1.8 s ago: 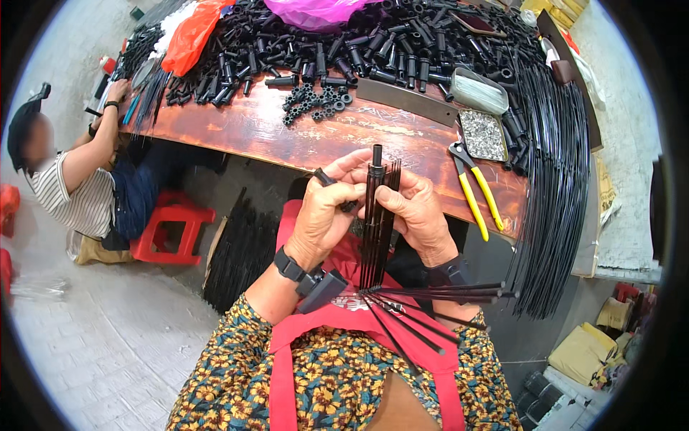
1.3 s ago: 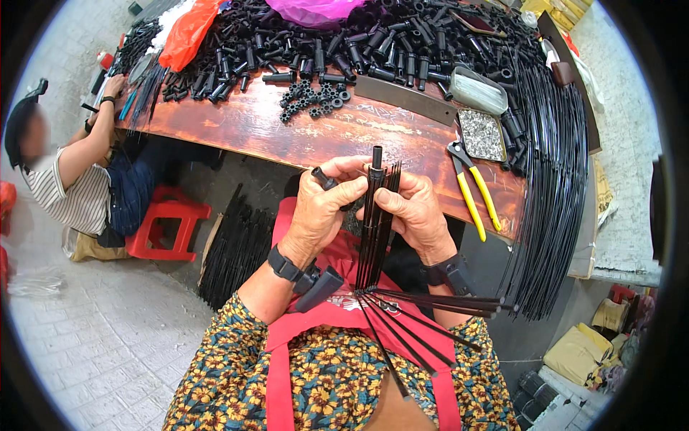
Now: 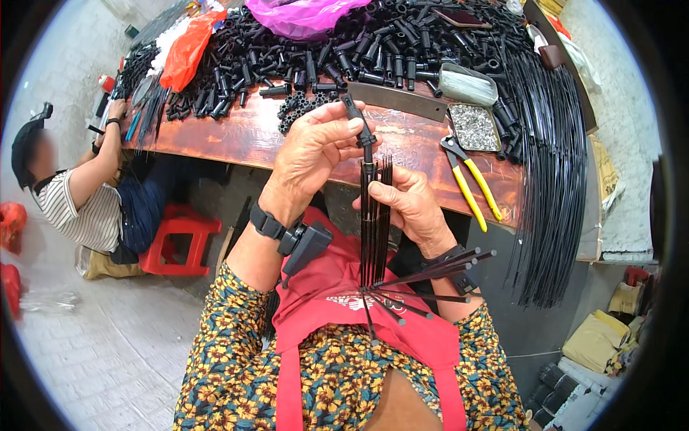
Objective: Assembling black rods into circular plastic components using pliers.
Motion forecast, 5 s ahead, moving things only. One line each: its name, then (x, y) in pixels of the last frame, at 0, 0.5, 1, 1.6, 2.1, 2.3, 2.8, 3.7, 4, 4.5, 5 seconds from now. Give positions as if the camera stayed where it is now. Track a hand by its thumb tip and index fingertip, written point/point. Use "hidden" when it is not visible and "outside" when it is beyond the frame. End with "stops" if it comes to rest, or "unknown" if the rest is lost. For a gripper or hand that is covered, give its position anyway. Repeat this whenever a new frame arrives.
black plastic runner tube: (358, 122) (366, 127) (366, 134) (369, 139) (368, 139) (369, 139) (368, 138) (364, 139) (366, 139) (366, 140) (354, 144)
left hand: (353, 120)/(361, 105) (362, 132)/(374, 106) (356, 140)/(374, 109) (364, 171)/(382, 133) (364, 171)/(383, 129) (364, 169)/(384, 127) (359, 168)/(382, 123) (359, 172)/(379, 125) (361, 171)/(381, 125) (359, 171)/(383, 129) (343, 187)/(359, 135)
right hand: (372, 186)/(365, 180) (374, 183)/(367, 175) (374, 184)/(367, 176) (376, 179)/(368, 170) (374, 180)/(367, 175) (374, 181)/(368, 175) (372, 179)/(365, 172) (370, 182)/(363, 177) (371, 183)/(363, 177) (372, 184)/(365, 178) (360, 195)/(354, 187)

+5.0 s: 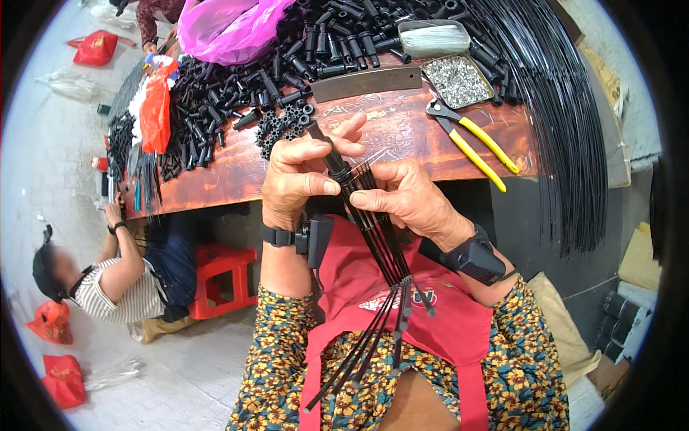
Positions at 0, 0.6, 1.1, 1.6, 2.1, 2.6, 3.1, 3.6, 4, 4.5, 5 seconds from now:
bundle of black umbrella ribs: (381, 237) (381, 240) (387, 237) (385, 236) (386, 228) (357, 217) (361, 233) (365, 230) (358, 237) (350, 244) (348, 237)
black plastic runner tube: (328, 153) (317, 163) (322, 160) (327, 155) (343, 136) (319, 129) (308, 136) (316, 134) (303, 149) (296, 154) (286, 147)
left hand: (336, 199)/(327, 145) (330, 202)/(303, 147) (322, 209)/(342, 180) (336, 195)/(295, 110) (267, 222)/(278, 150) (327, 154)/(308, 143) (323, 157)/(315, 149) (323, 162)/(320, 150) (311, 176)/(309, 163) (295, 178)/(316, 174) (287, 163)/(299, 159)
right hand: (356, 201)/(348, 194) (351, 206)/(342, 200) (360, 205)/(342, 192) (356, 198)/(336, 175) (366, 183)/(349, 165) (341, 172)/(326, 156) (334, 187)/(322, 161) (341, 191)/(342, 183) (340, 196)/(353, 209) (329, 199)/(340, 215) (320, 191)/(325, 203)

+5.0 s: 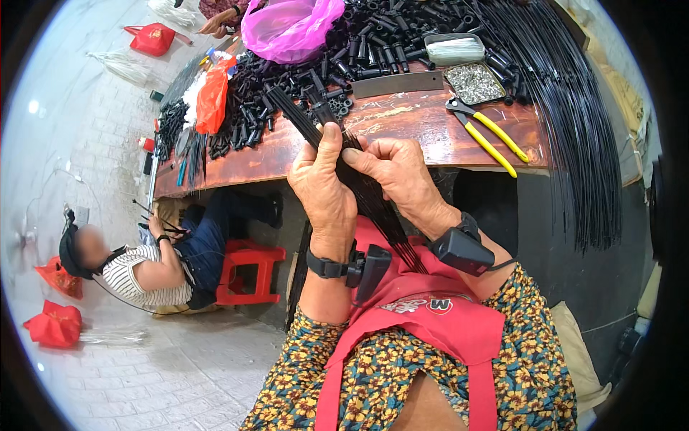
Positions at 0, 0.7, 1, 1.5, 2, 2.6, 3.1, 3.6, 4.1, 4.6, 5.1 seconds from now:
bundle of black umbrella ribs: (369, 198) (366, 198) (356, 197) (356, 194) (357, 188) (365, 186) (366, 185) (367, 185) (372, 183) (377, 182) (365, 187)
black plastic runner tube: (325, 116) (325, 118) (310, 119) (313, 122) (317, 124) (324, 114) (328, 115) (333, 118) (339, 118) (351, 127) (335, 131)
left hand: (325, 127)/(335, 128) (315, 133)/(335, 130) (302, 130)/(323, 125) (302, 136)/(333, 127) (303, 137)/(334, 129) (313, 130)/(344, 124) (316, 132)/(348, 124) (314, 131)/(350, 126) (321, 130)/(361, 127) (331, 138)/(385, 138) (314, 145)/(361, 120)
right hand: (349, 155)/(352, 169) (344, 161)/(345, 160) (334, 161)/(342, 165) (336, 163)/(336, 149) (341, 155)/(361, 172) (349, 146)/(370, 165) (352, 144)/(369, 162) (358, 152)/(372, 166) (364, 153)/(382, 160) (378, 168)/(384, 158) (364, 167)/(364, 143)

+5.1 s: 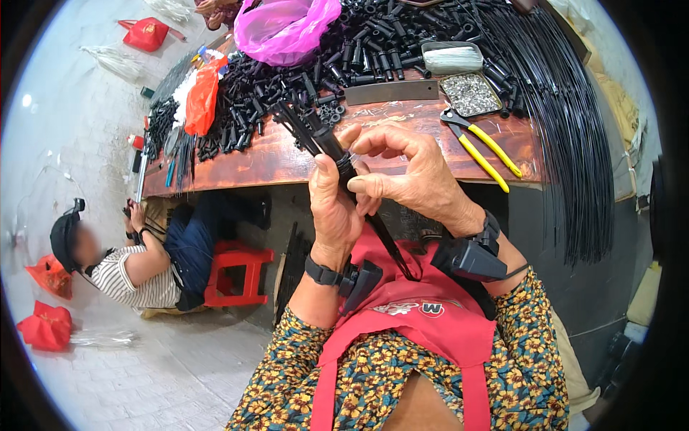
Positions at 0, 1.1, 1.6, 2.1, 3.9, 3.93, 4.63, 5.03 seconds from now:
bundle of black umbrella ribs: (357, 200) (355, 202) (344, 204) (350, 192) (373, 197) (374, 196) (374, 191) (376, 189)
black plastic runner tube: (328, 142) (331, 149) (314, 158) (329, 144) (363, 156) (363, 156) (364, 152) (363, 144)
yellow-handled pliers: (477, 143) (477, 143) (478, 144) (421, 185) (435, 209) (437, 212) (439, 194) (436, 180)
left hand: (306, 156)/(356, 130) (314, 165)/(361, 184) (296, 171)/(347, 187) (294, 152)/(374, 150) (407, 204)/(407, 167) (409, 206)/(410, 168) (410, 197)/(412, 173) (318, 147)/(415, 163)
right hand: (357, 181)/(358, 156) (367, 173)/(370, 178) (469, 145)/(495, 141) (426, 199)/(416, 167) (443, 227)/(434, 215) (440, 254)/(431, 249) (451, 208)/(451, 174) (459, 202)/(439, 155)

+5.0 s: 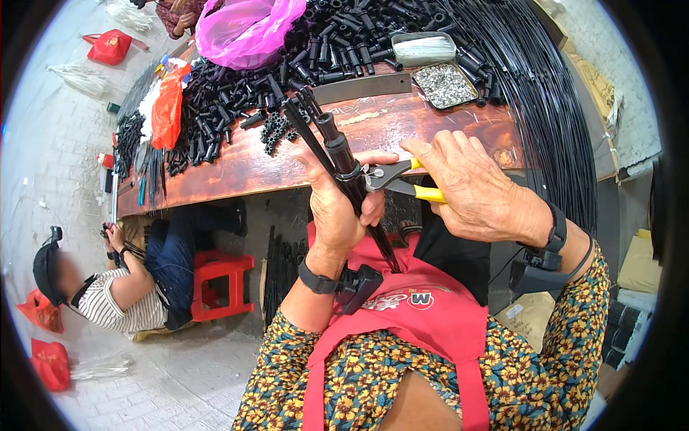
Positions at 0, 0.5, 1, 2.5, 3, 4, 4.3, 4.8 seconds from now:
bundle of black umbrella ribs: (354, 194) (352, 196) (350, 187) (342, 187) (340, 183) (349, 200) stops
black plastic runner tube: (337, 148) (335, 149) (332, 139) (317, 139) (315, 134) (332, 157) stops
yellow-handled pliers: (417, 179) (415, 183) (418, 159) (401, 151) (399, 152) (423, 179) (420, 162) (419, 167)
left hand: (289, 156)/(393, 162) (291, 158)/(390, 161) (295, 145)/(384, 144) (279, 144)/(364, 130) (280, 146)/(358, 130) (376, 188)/(352, 131) (382, 185)/(374, 151) (386, 193)/(375, 160)
right hand: (441, 197)/(417, 152) (431, 191)/(427, 174) (427, 161)/(431, 147) (421, 161)/(403, 127) (407, 158)/(408, 127) (449, 228)/(420, 198) (440, 185)/(420, 150) (444, 187)/(419, 139)

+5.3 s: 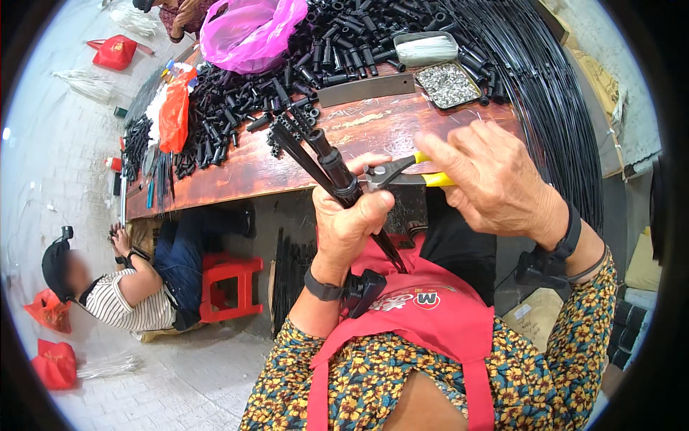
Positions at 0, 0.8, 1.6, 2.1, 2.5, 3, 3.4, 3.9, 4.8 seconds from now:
bundle of black umbrella ribs: (349, 200) (350, 199) (341, 193) (336, 195) (323, 193) (333, 181) (336, 178) stops
black plastic runner tube: (332, 163) (333, 156) (319, 150) (309, 149) (297, 156) (309, 143) (317, 141) stops
yellow-handled pliers: (421, 169) (416, 179) (401, 169) (399, 169) (449, 62) (434, 67) (445, 55) (456, 52) (465, 56)
left hand: (387, 196)/(379, 157) (290, 167)/(386, 161) (278, 162)/(368, 145) (272, 163)/(354, 139) (262, 173)/(340, 151) (280, 162)/(342, 144) (287, 159)/(349, 142) unknown
right hand: (455, 180)/(432, 138) (443, 208)/(413, 160) (418, 181)/(401, 125) (412, 179)/(407, 162) (462, 81)/(456, 70) (446, 77)/(450, 72) (453, 71)/(449, 65) (451, 75)/(450, 66) (448, 72)/(447, 62)

